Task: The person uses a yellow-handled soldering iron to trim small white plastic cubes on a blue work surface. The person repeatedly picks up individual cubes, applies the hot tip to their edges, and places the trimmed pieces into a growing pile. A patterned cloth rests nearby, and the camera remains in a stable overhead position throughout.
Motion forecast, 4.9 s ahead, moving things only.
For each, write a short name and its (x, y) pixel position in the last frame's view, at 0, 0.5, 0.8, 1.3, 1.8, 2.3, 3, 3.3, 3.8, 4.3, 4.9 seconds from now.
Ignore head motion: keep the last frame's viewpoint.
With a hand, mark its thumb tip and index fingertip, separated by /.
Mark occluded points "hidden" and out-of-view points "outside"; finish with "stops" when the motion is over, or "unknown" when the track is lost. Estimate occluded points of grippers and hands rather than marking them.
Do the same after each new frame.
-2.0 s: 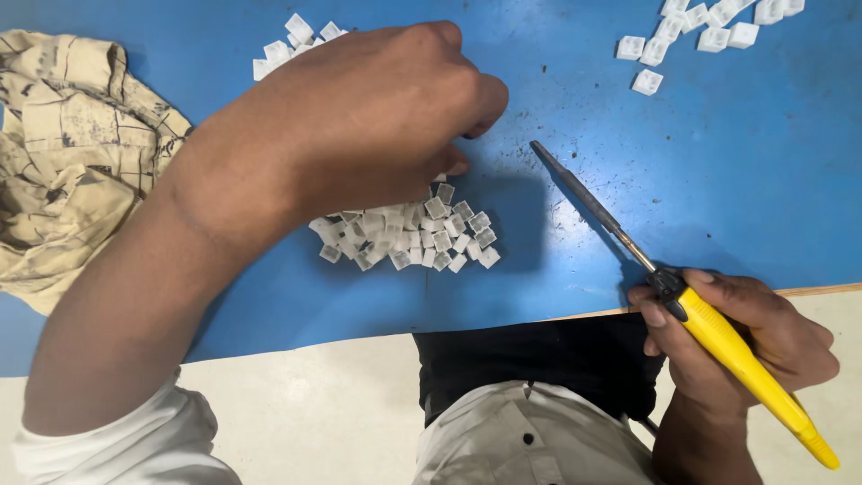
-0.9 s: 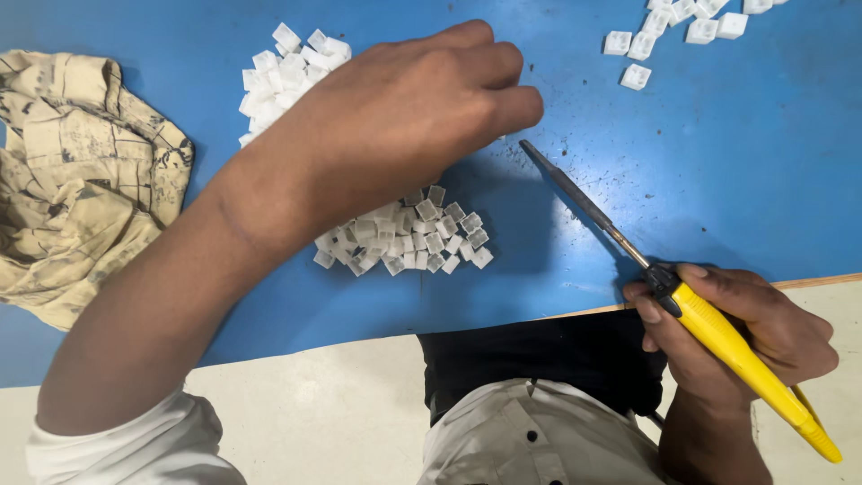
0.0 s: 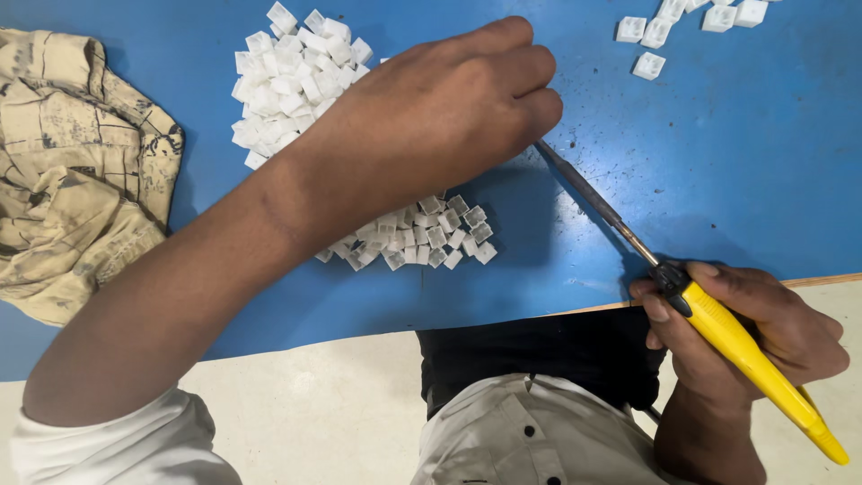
white plastic cube: hidden hidden hidden hidden hidden hidden (519, 116) (630, 14) stops
left hand: (510, 122)/(500, 120) (503, 113)/(504, 111) (495, 109)/(525, 95) (487, 118)/(490, 110) (498, 117)/(494, 118) (503, 118)/(509, 112) (491, 115)/(493, 101) (464, 153)/(463, 123) (445, 174)/(431, 153) (417, 132)/(433, 134) (501, 93)/(515, 81)

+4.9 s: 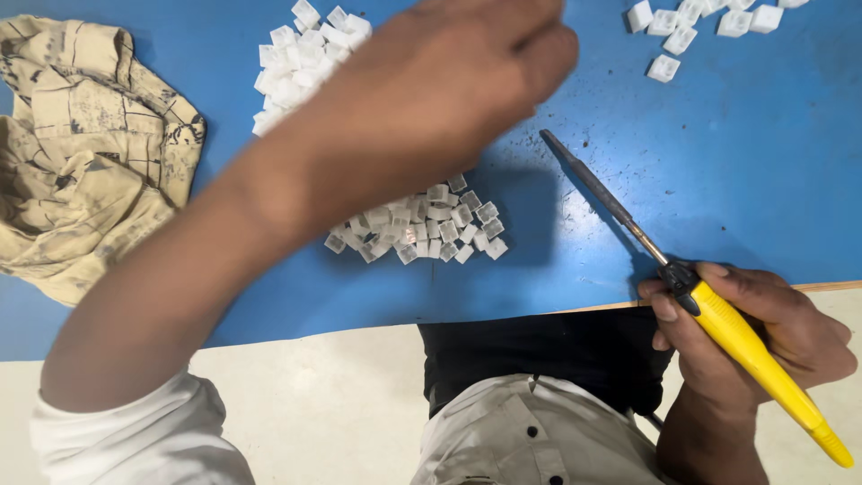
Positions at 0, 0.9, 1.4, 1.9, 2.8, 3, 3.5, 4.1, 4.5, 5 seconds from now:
white plastic cube: hidden hidden hidden (535, 110) hidden hidden hidden (541, 97) (643, 27) (643, 27)
white plastic cube: hidden hidden hidden hidden hidden hidden hidden hidden (463, 145) (516, 124)
left hand: (510, 85)/(523, 73) (494, 116)/(492, 114) (505, 111)/(511, 107) (516, 95)/(524, 85) (511, 126)/(510, 120) (513, 114)/(506, 112) (508, 100)/(523, 74) (506, 120)/(507, 99) (457, 153)/(459, 125) (498, 142)/(504, 114)

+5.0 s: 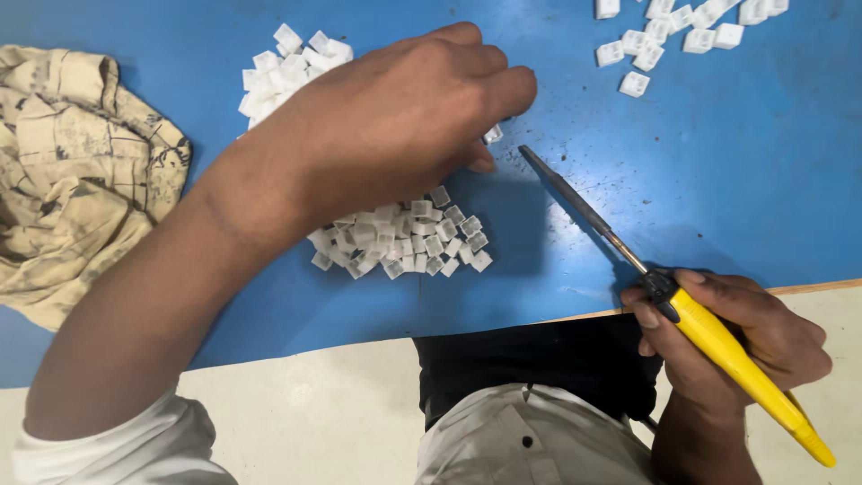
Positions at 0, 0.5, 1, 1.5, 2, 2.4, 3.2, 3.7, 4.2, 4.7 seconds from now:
white plastic cube: (493, 133) (500, 131) (503, 127) (505, 123) (508, 118) hidden hidden (519, 111) (617, 64) (617, 64)
left hand: (476, 151)/(480, 124) (484, 145)/(482, 112) (481, 124)/(467, 124) (476, 114)/(479, 113) (488, 110)/(508, 91) (479, 135)/(486, 116) (493, 123)/(490, 119) (465, 133)/(482, 116) (469, 240)/(494, 224) (478, 130)/(475, 116)

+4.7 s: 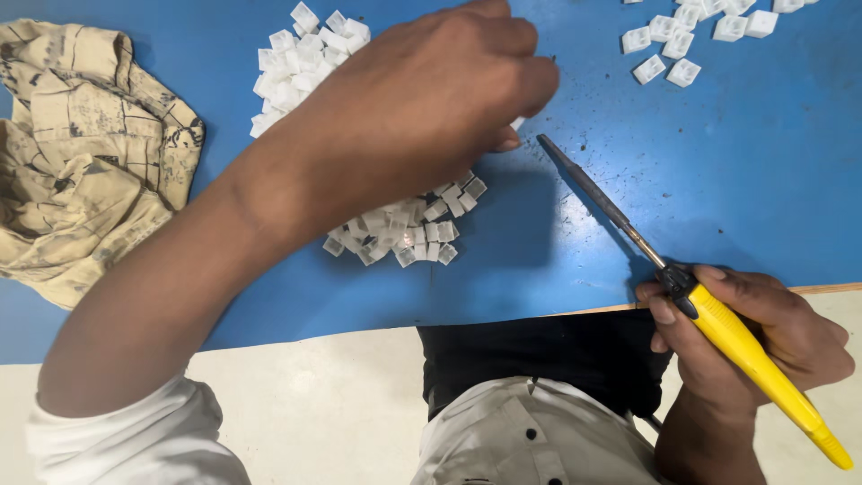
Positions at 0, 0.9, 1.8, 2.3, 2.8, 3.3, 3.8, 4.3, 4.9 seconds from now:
white plastic cube: (517, 123) hidden (519, 126) (547, 94) (582, 55) (624, 7) stops
left hand: (498, 127)/(497, 113) (503, 122)/(499, 122) (508, 122)/(517, 102) (503, 124)/(493, 123) (511, 112)/(510, 114) (486, 128)/(542, 70) (498, 144)/(506, 120) (492, 118)/(487, 114) (508, 118)/(508, 111)

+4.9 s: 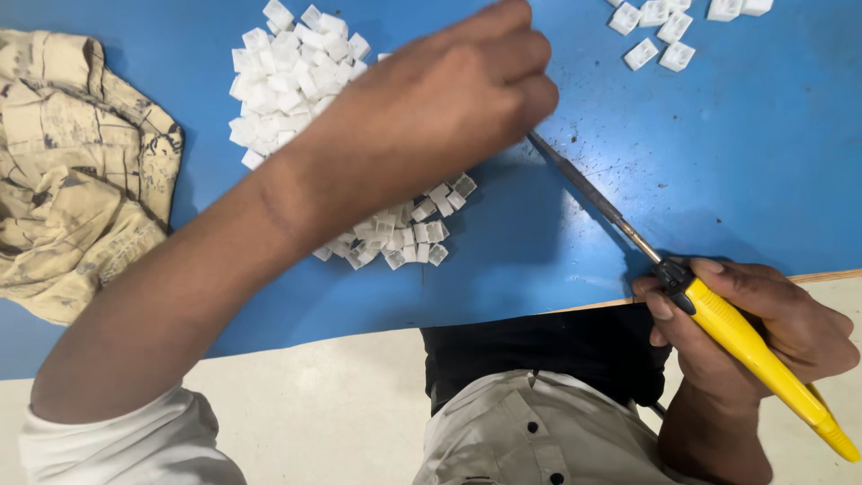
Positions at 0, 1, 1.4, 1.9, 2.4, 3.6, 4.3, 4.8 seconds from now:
white plastic cube: hidden (506, 125) (512, 116) (520, 103) (530, 89) (614, 40) stops
left hand: (497, 120)/(497, 112) (479, 111)/(484, 108) (478, 116)/(477, 119) (498, 117)/(499, 115) (485, 126)/(484, 108) (498, 136)/(493, 109) (482, 127)/(472, 124) (494, 111)/(494, 110)

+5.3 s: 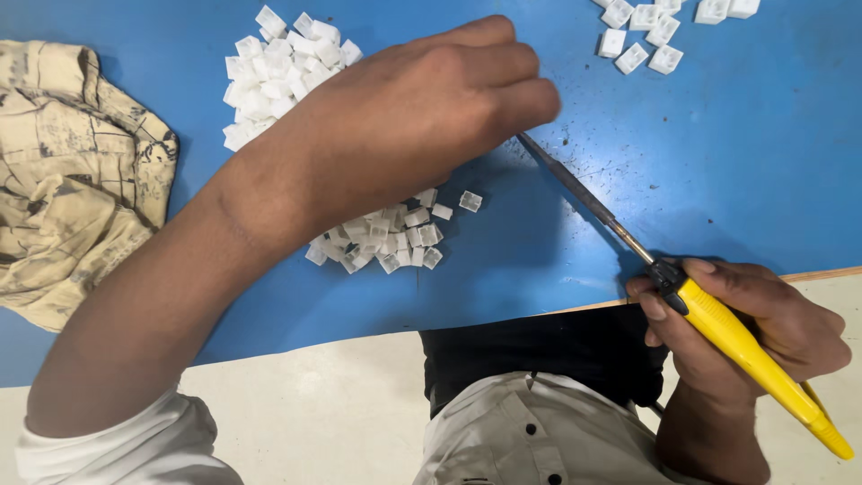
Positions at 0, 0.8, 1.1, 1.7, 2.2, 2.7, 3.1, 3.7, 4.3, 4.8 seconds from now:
left hand: (485, 119)/(524, 107) (485, 125)/(482, 129) (489, 120)/(494, 114) (479, 136)/(540, 58) (494, 141)/(500, 90) (471, 117)/(472, 112) (487, 124)/(480, 122) (484, 114)/(490, 102) (472, 125)/(489, 110) (485, 128)/(482, 125)

